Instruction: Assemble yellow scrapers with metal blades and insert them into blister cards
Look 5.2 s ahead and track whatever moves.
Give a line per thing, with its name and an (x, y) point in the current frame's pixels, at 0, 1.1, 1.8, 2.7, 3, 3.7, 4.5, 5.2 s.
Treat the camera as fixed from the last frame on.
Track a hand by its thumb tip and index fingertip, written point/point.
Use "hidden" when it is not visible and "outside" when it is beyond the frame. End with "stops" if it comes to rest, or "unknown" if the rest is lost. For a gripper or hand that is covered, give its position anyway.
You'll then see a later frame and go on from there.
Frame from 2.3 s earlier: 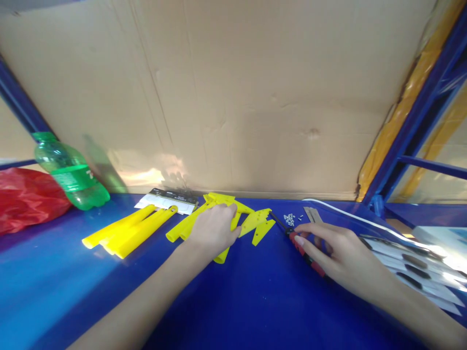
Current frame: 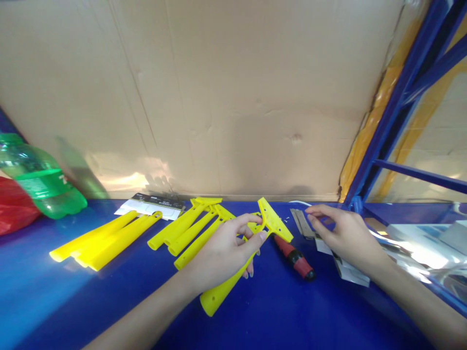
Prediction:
yellow scraper handle: (247, 257) (249, 259) (250, 261) (255, 247) (255, 242) (257, 236) (256, 250) (258, 246)
metal scraper blade: (301, 223) (302, 223) (300, 223) (284, 210) (281, 224) (283, 224) (289, 245) (293, 248)
left hand: (267, 233)/(265, 224) (268, 238)/(265, 230) (270, 242)/(268, 232) (270, 231)/(268, 223) (270, 232)/(265, 219) (263, 242)/(276, 220) (263, 256)/(278, 226) (260, 257)/(278, 255)
right hand: (308, 217)/(301, 215) (315, 229)/(307, 225) (306, 230)/(306, 224) (290, 228)/(294, 229) (287, 227)/(296, 240) (281, 235)/(289, 249) (281, 243)/(292, 253) (282, 250)/(293, 250)

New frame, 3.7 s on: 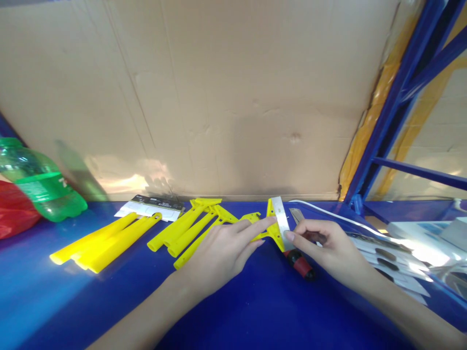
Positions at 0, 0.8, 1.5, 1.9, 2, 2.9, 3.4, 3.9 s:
yellow scraper handle: (257, 236) (256, 250) (257, 246) (257, 246) (258, 247) (258, 247) (255, 247) (257, 244)
metal scraper blade: (282, 224) (289, 244) (293, 247) (293, 247) (295, 248) (292, 245) (296, 234) (289, 236)
left hand: (263, 242)/(275, 219) (263, 256)/(277, 226) (261, 258)/(279, 255) (257, 256)/(277, 257) (255, 257)/(282, 258) (245, 255)/(288, 256) (257, 253)/(272, 238) (257, 251)/(269, 241)
right hand: (280, 235)/(289, 248) (280, 243)/(292, 253) (282, 249)/(293, 250) (283, 249)/(293, 247) (285, 247)/(294, 249) (282, 251)/(291, 246) (301, 229)/(296, 230) (295, 234)/(289, 234)

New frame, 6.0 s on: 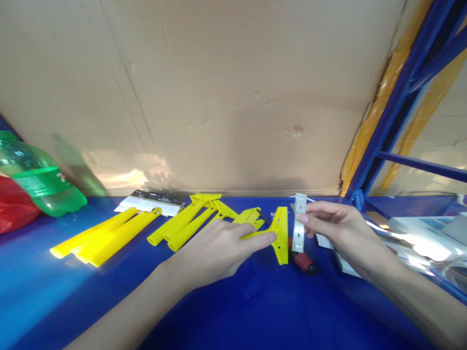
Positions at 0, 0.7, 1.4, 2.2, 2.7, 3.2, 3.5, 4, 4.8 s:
yellow scraper handle: (252, 235) (254, 239) (256, 242) (255, 242) (249, 243) (221, 231) (219, 230) (220, 231) (224, 229)
metal scraper blade: (299, 223) (290, 238) (290, 240) (291, 243) (278, 247) (240, 220) (239, 223) (239, 222) (247, 226)
yellow scraper cover plate: hidden hidden hidden hidden (252, 228) (252, 228) (250, 230) (248, 249) (276, 257)
left hand: (249, 245)/(272, 239) (247, 244)/(273, 242) (245, 251)/(287, 247) (248, 252)/(285, 249) (246, 254)/(274, 251) (219, 231)/(238, 227) (218, 235)/(237, 230) (219, 234)/(237, 229) (222, 240)/(243, 233)
right hand: (292, 223)/(296, 218) (281, 238)/(287, 234) (280, 239)/(288, 242) (281, 236)/(275, 221) (280, 219)/(281, 209) (271, 220)/(261, 219) (263, 234)/(249, 235) (262, 247)/(251, 249) (282, 254)/(291, 250)

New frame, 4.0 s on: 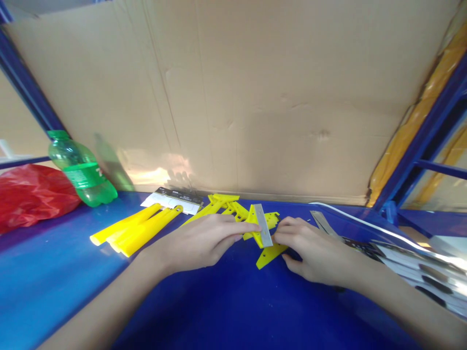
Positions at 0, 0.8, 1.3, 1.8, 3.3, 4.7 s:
yellow scraper handle: (243, 233) (247, 232) (255, 239) (262, 251) (262, 255) (263, 256)
metal scraper blade: (263, 226) (271, 231) (288, 241) (301, 254) (299, 257) (301, 258)
yellow scraper cover plate: (271, 255) (309, 267) (305, 222) (324, 243) (326, 243) (329, 241)
left hand: (244, 237)/(260, 233) (247, 243)/(267, 238) (248, 249)/(282, 247) (251, 259)/(295, 258) (254, 265)/(293, 262) (252, 263)/(295, 261)
right hand: (285, 254)/(272, 255) (312, 264)/(323, 262) (304, 229)/(301, 234) (289, 247)/(299, 251) (289, 250)/(303, 257) (290, 247)/(309, 257)

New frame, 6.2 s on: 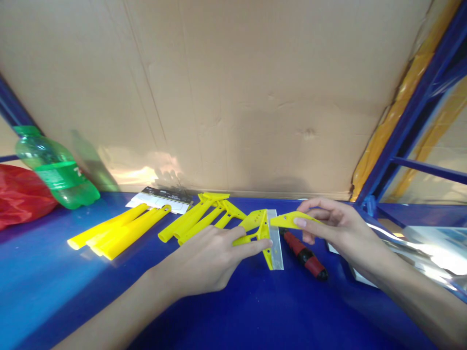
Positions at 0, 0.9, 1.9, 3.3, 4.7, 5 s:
yellow scraper handle: (243, 241) (250, 247) (262, 250) (255, 249) stops
metal scraper blade: (275, 240) (285, 261) (291, 255) (293, 247) hidden (287, 255)
yellow scraper cover plate: (293, 221) (290, 243) (288, 241) (283, 246) (279, 256) (278, 253)
left hand: (233, 251)/(270, 243) (240, 255)/(277, 250) (260, 254)/(274, 243) (285, 253)/(249, 263) (274, 253)/(248, 251) (273, 252)/(248, 252)
right hand: (293, 220)/(296, 212) (274, 232)/(280, 239) (277, 227)/(299, 247) (271, 240)/(295, 252) (288, 250)/(280, 261) (288, 249)/(281, 263)

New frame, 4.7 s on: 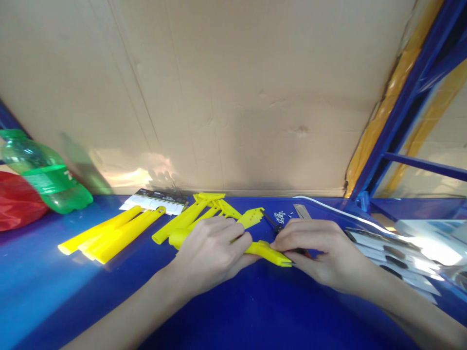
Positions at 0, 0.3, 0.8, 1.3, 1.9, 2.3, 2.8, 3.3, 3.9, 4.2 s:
yellow scraper handle: (250, 248) (248, 247) (241, 247) (241, 247) (242, 245) (241, 249) (245, 246) (243, 245) (217, 229) (232, 228)
metal scraper blade: hidden (278, 253) (279, 242) (277, 246) (275, 244) (278, 248) (281, 243) (278, 244) (251, 209) (263, 220)
yellow scraper cover plate: (271, 254) (270, 251) (269, 242) (267, 245) (264, 244) (267, 249) (271, 243) (268, 245) (244, 211) (255, 222)
left hand: (265, 251)/(241, 251) (265, 250)/(241, 251) (263, 260)/(249, 258) (264, 246)/(245, 263) (264, 247)/(241, 264) (268, 250)/(244, 268) (271, 243)/(244, 259) (270, 245)/(239, 256) (244, 216)/(230, 231) (258, 224)/(239, 241)
right hand: (279, 248)/(271, 259) (279, 247)/(272, 261) (265, 246)/(277, 251) (264, 254)/(277, 252) (264, 258)/(274, 253) (262, 254)/(274, 252) (263, 247)/(280, 247) (264, 253)/(280, 250) (291, 206)/(285, 207) (291, 222)/(282, 224)

